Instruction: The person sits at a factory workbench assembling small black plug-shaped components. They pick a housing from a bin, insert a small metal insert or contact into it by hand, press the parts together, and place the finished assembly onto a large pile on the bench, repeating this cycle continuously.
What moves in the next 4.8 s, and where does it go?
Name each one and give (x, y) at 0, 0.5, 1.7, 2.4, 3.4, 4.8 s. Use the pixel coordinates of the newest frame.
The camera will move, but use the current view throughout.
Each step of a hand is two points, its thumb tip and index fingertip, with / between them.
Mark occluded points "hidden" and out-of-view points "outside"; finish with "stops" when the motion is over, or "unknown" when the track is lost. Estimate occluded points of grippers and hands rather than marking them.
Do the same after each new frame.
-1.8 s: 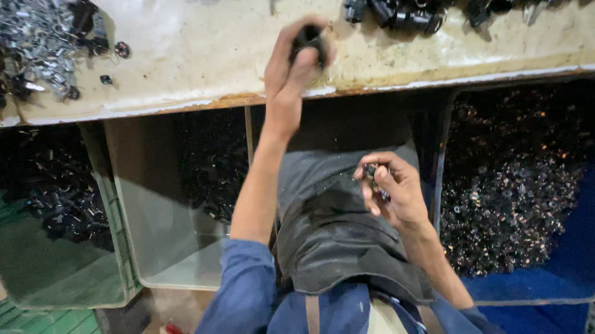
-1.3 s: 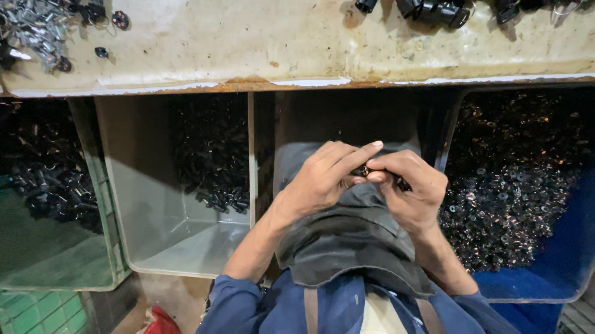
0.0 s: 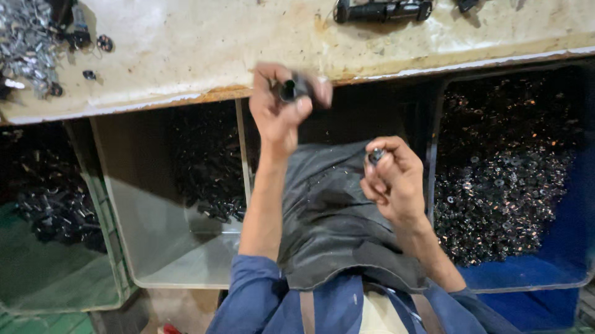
black lock housing with key: (296, 89) (324, 166) hidden hidden hidden hidden
black lock housing with key: (356, 11) (356, 11) (344, 48) (327, 168) (368, 147) hidden
handful of small contact inserts: (376, 157) (363, 174) (385, 161) (365, 173) hidden hidden
left hand: (310, 101)/(288, 81) (335, 169)/(333, 143) (361, 61)/(336, 33) (344, 167)/(346, 139) (325, 145)/(332, 152) (418, 67)/(425, 43)
right hand: (383, 153)/(373, 146) (337, 165)/(342, 156) (380, 165)/(381, 147) (348, 156)/(352, 150) (342, 158)/(350, 157) (445, 122)/(457, 108)

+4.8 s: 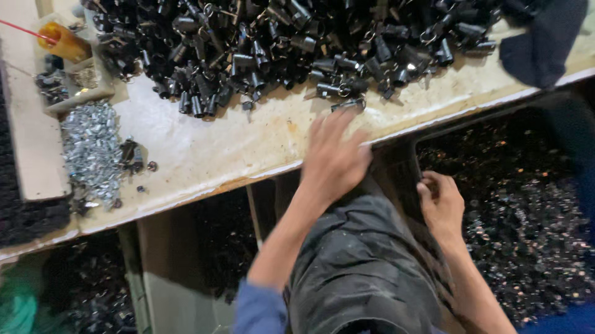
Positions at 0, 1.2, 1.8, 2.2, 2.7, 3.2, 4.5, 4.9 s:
black lock housing with key: hidden (325, 147) (306, 192) (337, 195) (297, 161) (324, 232) (326, 233) (321, 242)
handful of small contact inserts: hidden hidden hidden hidden hidden (448, 192) (364, 235) (354, 237)
left hand: (365, 148)/(363, 133) (336, 156)/(335, 129) (312, 188)/(302, 180) (340, 200)/(343, 184) (312, 164)/(297, 141) (340, 238)/(331, 225) (337, 241)/(328, 209) (335, 249)/(323, 206)
right hand: (418, 182)/(425, 169) (411, 195)/(433, 182) (408, 195)/(426, 195) (414, 190)/(424, 199) (406, 186)/(415, 202) (450, 162)/(434, 159) (341, 236)/(344, 225) (334, 237)/(334, 233)

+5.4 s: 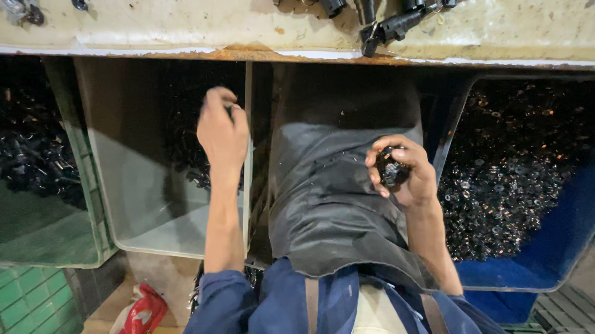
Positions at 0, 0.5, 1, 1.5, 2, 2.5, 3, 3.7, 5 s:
black lock housing with key: hidden (273, 3) (257, 59) (332, 154) (338, 161) hidden hidden hidden hidden
black lock housing with key: (366, 11) (366, 11) (366, 11) (366, 11) (366, 11) (366, 11) (356, 83) (345, 156) hidden
black lock housing with key: (333, 6) (333, 6) (333, 6) (333, 6) (333, 6) (333, 6) (333, 6) (333, 6) (323, 77)
handful of small contact inserts: (391, 168) (384, 165) (391, 167) (393, 162) (382, 167) (375, 159) (390, 161) (383, 165) (390, 158)
left hand: (239, 110)/(237, 101) outside (284, 68)/(262, 44) (349, 164)/(339, 137) (350, 169)/(355, 131) (262, 123)/(265, 126) unknown
right hand: (399, 152)/(379, 145) (388, 151)/(369, 133) (391, 161)/(389, 145) (391, 167)/(383, 153) (348, 161)/(353, 152) (376, 143)/(367, 121) (399, 148)/(383, 125) (357, 158)/(364, 147) (411, 144)/(391, 136)

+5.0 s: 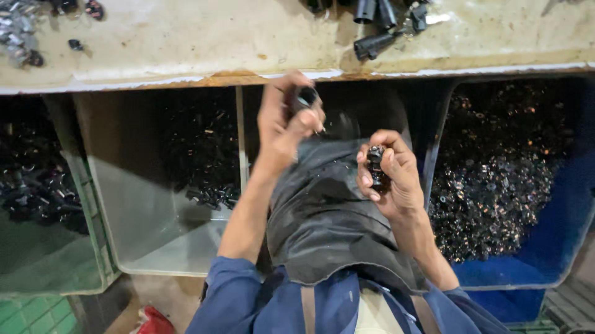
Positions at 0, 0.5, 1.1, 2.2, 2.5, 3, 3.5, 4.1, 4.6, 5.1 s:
black lock housing with key: (305, 97) (334, 161) hidden hidden hidden hidden hidden hidden hidden hidden
black lock housing with key: hidden (341, 157) (341, 157) (341, 157) (348, 160) (330, 151) (350, 151) hidden hidden hidden
black lock housing with key: (374, 45) (374, 45) (374, 45) (374, 45) (374, 45) (374, 45) (374, 45) (374, 45) (374, 45) (330, 156)
handful of small contact inserts: (377, 167) (373, 172) (387, 165) (380, 162) (397, 165) (382, 153) (390, 170) (372, 163) (373, 163) (398, 163)
left hand: (313, 118)/(305, 88) (337, 165)/(346, 137) (221, 143)/(231, 147) (265, 160)/(267, 153) (344, 164)/(357, 152) (338, 160)/(337, 138) (349, 161)/(357, 132) (271, 135)/(280, 142) (362, 60)/(357, 25) (332, 156)/(346, 142)
right hand: (395, 153)/(376, 146) (345, 160)/(350, 153) (385, 151)/(375, 141) (376, 141)/(365, 135) (387, 152)/(396, 149) (366, 152)/(365, 141) (361, 157)/(369, 150) (367, 142)/(357, 129) (382, 151)/(371, 139) (394, 158)/(394, 143)

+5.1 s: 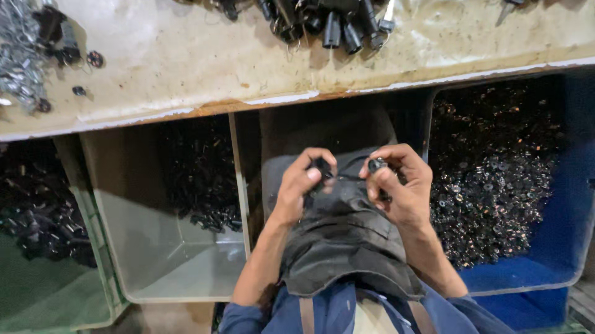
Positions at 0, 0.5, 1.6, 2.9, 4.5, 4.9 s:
black lock housing with key: (319, 172) (317, 186) hidden hidden hidden hidden
black lock housing with key: (332, 31) (332, 31) (332, 31) (337, 178) (303, 175) hidden
handful of small contact inserts: (383, 173) (368, 187) (358, 185) (367, 190) (341, 184) (347, 175)
left hand: (320, 172)/(333, 157) (334, 194)/(332, 167) (284, 120)/(279, 112) (347, 186)/(344, 151) (293, 165)/(300, 172) (242, 146)/(242, 145)
right hand: (379, 168)/(378, 155) (364, 182)/(365, 173) (357, 163)/(347, 159) (345, 173)/(348, 170) (322, 183)/(327, 179) (339, 157)/(332, 149)

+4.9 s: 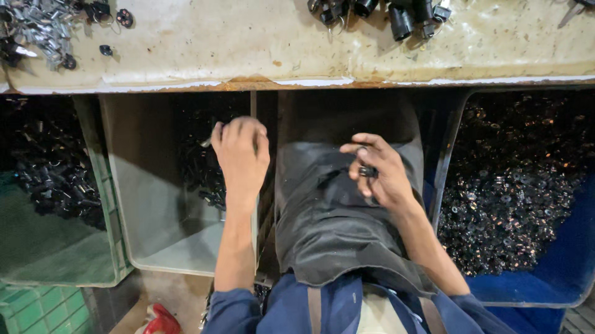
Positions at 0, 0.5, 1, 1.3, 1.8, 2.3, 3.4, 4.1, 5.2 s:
handful of small contact inserts: (367, 170) (382, 167) (392, 180) (380, 183) (373, 162) (386, 168) (374, 177) (384, 163) hidden
right hand: (362, 150)/(355, 141) (382, 155)/(378, 144) (366, 167)/(374, 154) (363, 165)/(358, 160) (371, 153)/(362, 141) (396, 161)/(390, 146) (352, 165)/(350, 157) (391, 160)/(385, 146) (360, 163)/(358, 151)

